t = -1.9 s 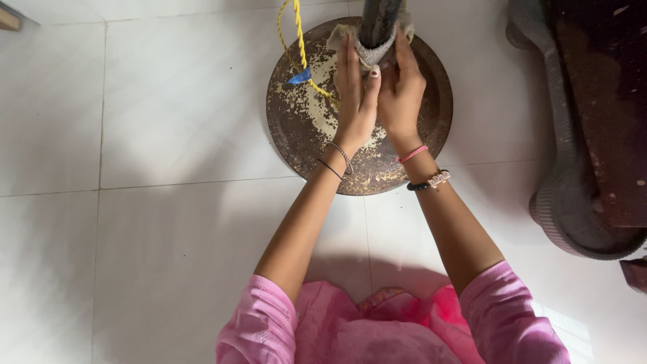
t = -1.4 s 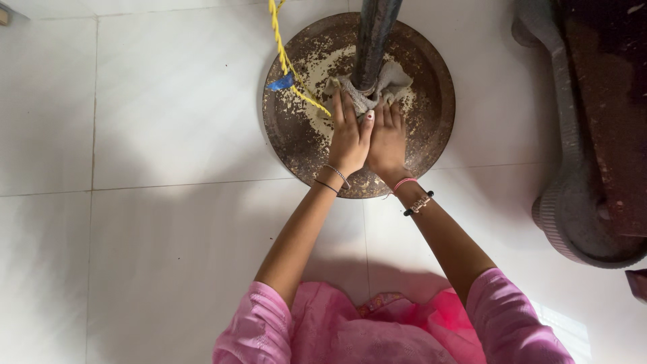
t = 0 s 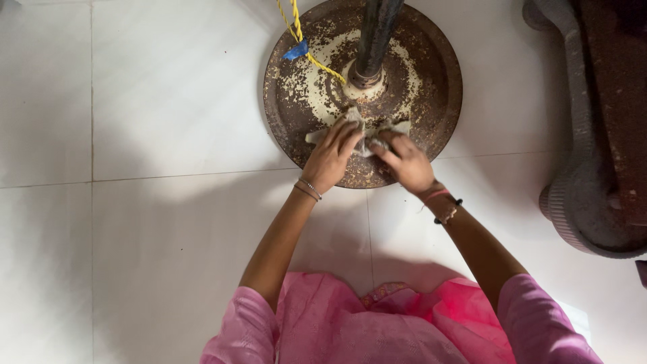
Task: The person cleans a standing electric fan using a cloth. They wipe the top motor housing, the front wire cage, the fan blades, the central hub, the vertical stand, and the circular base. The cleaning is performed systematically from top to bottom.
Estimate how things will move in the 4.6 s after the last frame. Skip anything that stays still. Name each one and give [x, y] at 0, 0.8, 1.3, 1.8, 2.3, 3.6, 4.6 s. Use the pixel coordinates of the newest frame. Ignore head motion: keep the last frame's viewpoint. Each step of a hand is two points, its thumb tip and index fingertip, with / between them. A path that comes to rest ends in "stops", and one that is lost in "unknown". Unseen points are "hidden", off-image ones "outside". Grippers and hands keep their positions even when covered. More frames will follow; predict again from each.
grey cleaning cloth: [362, 135] [362, 122] [373, 158] [382, 172] [373, 171] [308, 120] [280, 81]
left hand: [346, 149]/[360, 131] [343, 128]/[348, 117] [354, 163]/[352, 157] [361, 181]/[359, 178] [356, 183]/[359, 175] [318, 159]/[290, 126] [302, 124]/[266, 94]
right hand: [381, 155]/[373, 143] [391, 118]/[381, 111] [398, 168]/[387, 164] [401, 184]/[396, 168] [387, 188]/[380, 178] [316, 158]/[309, 129] [281, 114]/[278, 83]

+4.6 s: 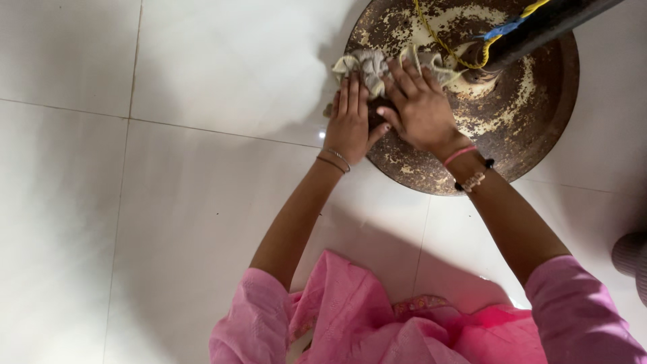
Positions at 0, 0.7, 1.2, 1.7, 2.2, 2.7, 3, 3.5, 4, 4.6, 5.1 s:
grey cleaning cloth: [384, 71] [384, 68] [421, 165] [468, 128] [499, 145] [524, 138] [553, 77] [552, 100] [548, 58] [548, 42] [545, 46]
left hand: [390, 124]/[360, 80] [379, 128]/[361, 86] [404, 214]/[400, 176] [449, 192]/[445, 143] [485, 185]/[504, 136] [500, 184]/[521, 137] [518, 105]/[544, 68] [525, 154]/[531, 112] [522, 104]/[527, 66] [530, 112]/[518, 65] [542, 129]/[542, 57]
right hand: [378, 108]/[383, 73] [371, 117]/[380, 74] [419, 220]/[423, 185] [473, 167]/[491, 129] [498, 183]/[523, 153] [515, 178]/[545, 146] [537, 108]/[559, 85] [559, 133]/[562, 105] [555, 85]/[560, 59] [560, 70]/[560, 48] [558, 57]/[562, 35]

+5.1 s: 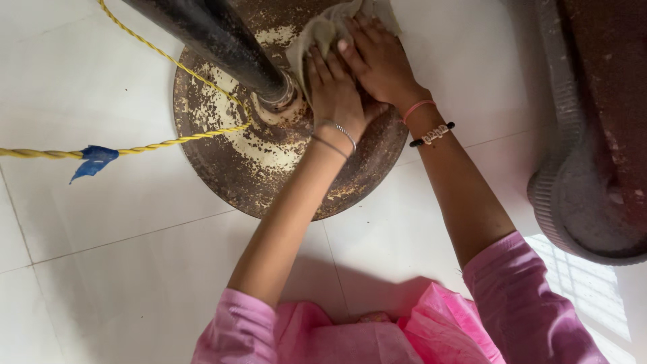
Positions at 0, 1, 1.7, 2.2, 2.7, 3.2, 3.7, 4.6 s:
grey cleaning cloth: [334, 35] [357, 109] [324, 161] [276, 126] [261, 124] [243, 126] [221, 121] [198, 77]
left hand: [384, 101]/[341, 43] [342, 171]/[349, 135] [298, 207]/[305, 176] [267, 172]/[256, 139] [271, 155]/[261, 128] [256, 147]/[231, 119] [230, 141]/[207, 117] [206, 96]/[190, 76]
right hand: [342, 43]/[347, 16] [362, 133]/[371, 101] [323, 186]/[334, 155] [287, 181]/[292, 138] [304, 161]/[290, 131] [299, 146]/[268, 129] [256, 135]/[231, 128] [214, 114]/[210, 72]

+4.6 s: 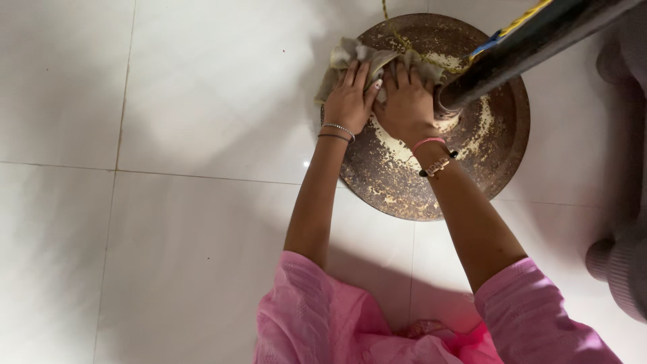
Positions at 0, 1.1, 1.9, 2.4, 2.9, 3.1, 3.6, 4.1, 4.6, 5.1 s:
grey cleaning cloth: [379, 65] [512, 145] [433, 87] [520, 84] [497, 159] [469, 198] [414, 175] [367, 70] [382, 63] [390, 161]
left hand: [375, 84]/[364, 60] [526, 197]/[515, 146] [488, 107]/[500, 75] [507, 121]/[514, 97] [462, 183]/[470, 167] [432, 219]/[441, 204] [407, 216]/[396, 190] [368, 110]/[353, 79] [377, 109]/[363, 79] [388, 201]/[375, 170]
right hand: [376, 102]/[391, 65] [519, 191]/[533, 163] [481, 87]/[481, 68] [520, 108]/[535, 87] [493, 188]/[523, 161] [476, 232]/[496, 205] [411, 216]/[423, 188] [359, 100]/[382, 65] [377, 85]/[401, 59] [404, 195]/[402, 180]

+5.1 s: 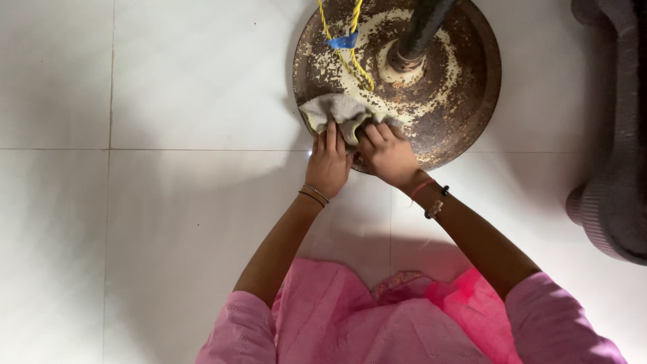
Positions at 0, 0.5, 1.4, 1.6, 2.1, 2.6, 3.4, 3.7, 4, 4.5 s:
grey cleaning cloth: [348, 115] [406, 89] outside [417, 7] outside outside outside hidden outside outside
left hand: [353, 156]/[336, 127] [423, 112]/[396, 86] [431, 34]/outside [427, 34]/outside [452, 23]/outside outside outside unknown
right hand: [363, 147]/[359, 132] [436, 111]/[441, 85] [427, 23]/outside [415, 39]/[449, 1] [426, 30]/outside outside outside unknown

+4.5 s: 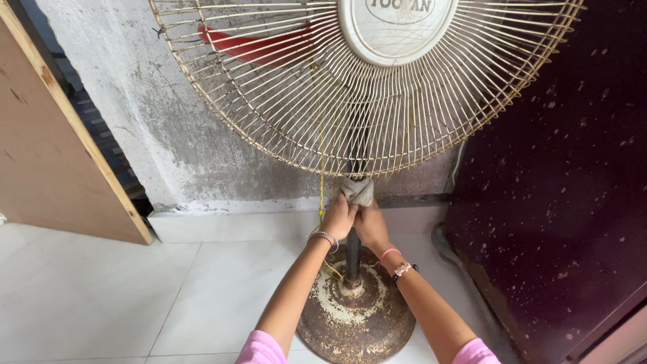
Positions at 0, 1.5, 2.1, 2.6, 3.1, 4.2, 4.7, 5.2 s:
grey cleaning cloth: [357, 190] [356, 226] [354, 240] [360, 289] [358, 270] [352, 175] [355, 198] [361, 199]
left hand: [355, 202]/[344, 187] [354, 237]/[353, 233] [360, 252]/[338, 232] [373, 295]/[360, 277] [360, 279]/[356, 277] [353, 180]/[350, 169] [344, 183]/[345, 186] [347, 186]/[349, 197]
right hand: [356, 208]/[360, 190] [362, 236]/[370, 215] [364, 251]/[370, 232] [362, 302]/[367, 287] [366, 278]/[370, 268] [356, 185]/[358, 179] [366, 182]/[362, 182] [381, 183]/[377, 186]

